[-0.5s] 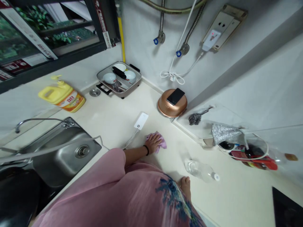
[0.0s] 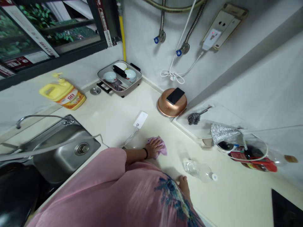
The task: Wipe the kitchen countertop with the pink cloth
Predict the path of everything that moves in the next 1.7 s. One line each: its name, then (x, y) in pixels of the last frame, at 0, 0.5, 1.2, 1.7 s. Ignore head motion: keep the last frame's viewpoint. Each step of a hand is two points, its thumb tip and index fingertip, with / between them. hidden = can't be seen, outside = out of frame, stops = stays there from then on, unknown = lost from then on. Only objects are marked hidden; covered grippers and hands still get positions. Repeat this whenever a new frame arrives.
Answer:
pink cloth: (158, 146) (167, 133) (171, 143) hidden
left hand: (159, 153)/(163, 146) (169, 138)/(171, 131) (171, 147)/(176, 143) unknown

